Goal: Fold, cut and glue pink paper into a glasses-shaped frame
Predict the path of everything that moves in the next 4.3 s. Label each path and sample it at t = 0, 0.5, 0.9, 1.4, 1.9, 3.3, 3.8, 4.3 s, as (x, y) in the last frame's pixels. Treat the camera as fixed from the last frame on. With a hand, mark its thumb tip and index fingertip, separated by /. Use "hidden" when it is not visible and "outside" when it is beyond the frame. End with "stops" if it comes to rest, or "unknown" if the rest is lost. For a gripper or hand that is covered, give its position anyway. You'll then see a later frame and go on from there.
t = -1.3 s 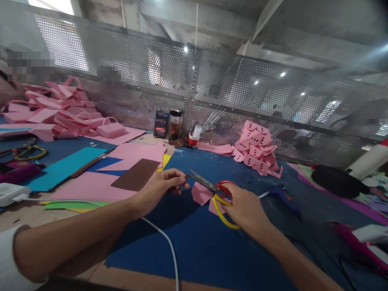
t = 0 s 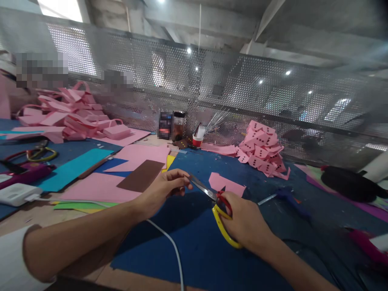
right hand: (220, 210)/(220, 202) (219, 210)/(220, 205) (219, 211)/(220, 205) (219, 210)/(219, 202) (219, 208)/(221, 203) (218, 211)/(222, 211) (218, 207)/(221, 206) (215, 210)/(219, 205)

